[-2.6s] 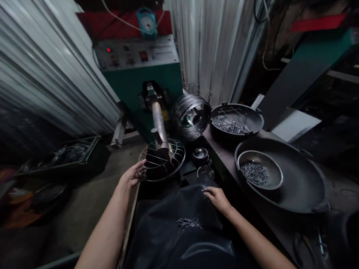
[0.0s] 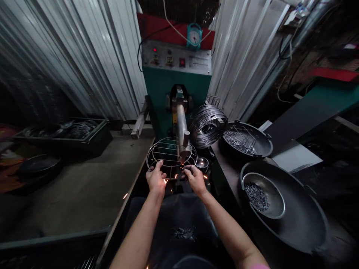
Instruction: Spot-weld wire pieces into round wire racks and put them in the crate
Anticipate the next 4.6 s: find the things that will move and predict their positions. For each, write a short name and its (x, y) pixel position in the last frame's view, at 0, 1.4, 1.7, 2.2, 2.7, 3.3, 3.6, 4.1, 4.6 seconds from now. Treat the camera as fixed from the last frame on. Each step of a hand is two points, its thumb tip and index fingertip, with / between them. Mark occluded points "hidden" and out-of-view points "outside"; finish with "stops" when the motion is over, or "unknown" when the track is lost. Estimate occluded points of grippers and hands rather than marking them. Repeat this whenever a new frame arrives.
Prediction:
round wire rack: (172, 158) (166, 164) (166, 163) (166, 164) (168, 162) stops
short wire piece: hidden hidden hidden (205, 212) (202, 179) (184, 171) stops
left hand: (163, 160)/(155, 167) (151, 173)/(150, 178) (146, 167)/(147, 172) (152, 169)/(148, 173) (157, 167)/(149, 171) (156, 165)/(147, 169) (157, 166)/(147, 167) (157, 166)/(148, 168) (157, 166)/(148, 170)
right hand: (185, 170)/(184, 170) (189, 246)/(190, 247) (194, 232)/(193, 234) (205, 219)/(203, 219) (204, 181)/(202, 179) (186, 174)/(183, 173) stops

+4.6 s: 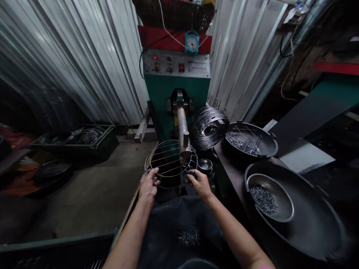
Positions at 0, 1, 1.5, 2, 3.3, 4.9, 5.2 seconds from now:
short wire piece: hidden hidden (210, 222) (215, 213) (186, 171) (189, 173) (187, 175)
right hand: (188, 175)/(187, 174) (215, 209)/(211, 209) (214, 229)/(209, 226) (216, 212)/(215, 214) (188, 174)/(186, 174) (191, 177)/(189, 174) (188, 179)/(185, 177)

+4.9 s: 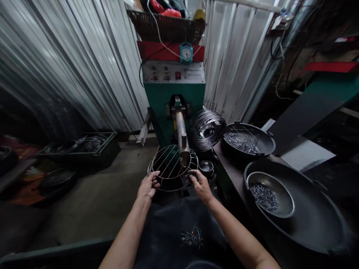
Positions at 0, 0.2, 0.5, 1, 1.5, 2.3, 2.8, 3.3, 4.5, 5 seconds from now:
short wire piece: hidden hidden hidden hidden hidden (207, 189) (187, 175) (188, 174) (187, 170) hidden
right hand: (191, 177)/(189, 174) (189, 179)/(186, 177) (188, 177)/(187, 176) (188, 175)/(187, 174) (188, 171)/(187, 171) (208, 189)/(205, 189) (188, 176)/(187, 176) (189, 177)/(187, 177) (187, 171)/(185, 172) (198, 203)/(195, 199)

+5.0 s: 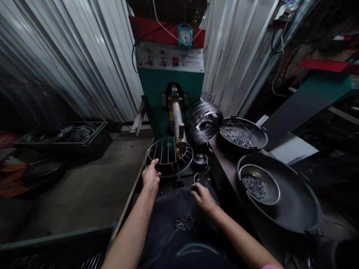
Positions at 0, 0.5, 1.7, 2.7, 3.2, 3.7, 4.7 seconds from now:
short wire piece: hidden hidden hidden hidden (202, 205) (195, 173) (182, 164)
left hand: (158, 159)/(152, 166) (146, 161)/(149, 167) (184, 210)/(188, 208) (153, 156)/(153, 160) (153, 158)/(149, 162) (152, 158)/(147, 163) (156, 155)/(149, 160)
right hand: (193, 192)/(190, 189) (188, 227)/(186, 220) (183, 229)/(182, 229) (199, 230)/(192, 225) (204, 210)/(203, 212) (196, 175)/(194, 173) (182, 166)/(181, 167)

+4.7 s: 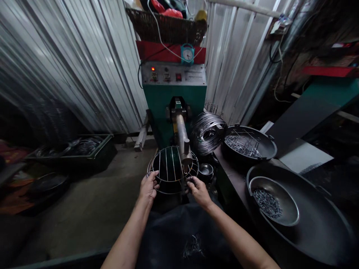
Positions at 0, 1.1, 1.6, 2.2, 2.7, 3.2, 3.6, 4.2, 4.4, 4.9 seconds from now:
short wire piece: hidden hidden (210, 214) (207, 204) (184, 184) (188, 181) (187, 179) (186, 175) hidden hidden
left hand: (159, 171)/(153, 176) (159, 170)/(152, 176) (155, 173)/(152, 181) (157, 175)/(150, 183) (162, 176)/(153, 179) (165, 173)/(157, 174) (165, 172)/(157, 174) (165, 170)/(157, 174) (164, 171)/(157, 176) (158, 172)/(156, 178)
right hand: (187, 182)/(186, 183) (189, 178)/(188, 178) (212, 218)/(206, 213) (206, 207)/(207, 205) (186, 186)/(185, 186) (188, 183)/(188, 184) (188, 181)/(187, 182) (187, 177)/(187, 179) (194, 175)/(191, 174) (213, 219)/(208, 217)

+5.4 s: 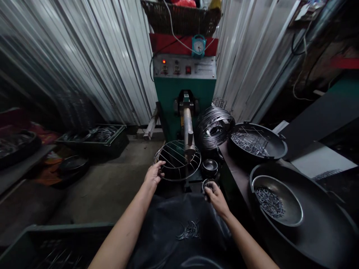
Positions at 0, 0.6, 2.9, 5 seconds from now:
short wire piece: (206, 185) (191, 174) hidden hidden
short wire piece: hidden hidden (210, 190) (190, 167)
left hand: (166, 162)/(159, 165) (167, 165)/(160, 165) (161, 166)/(155, 169) (172, 159)/(165, 161)
right hand: (206, 187)/(205, 187) (192, 175)/(191, 176) (207, 196)/(208, 193) (192, 168)/(190, 168)

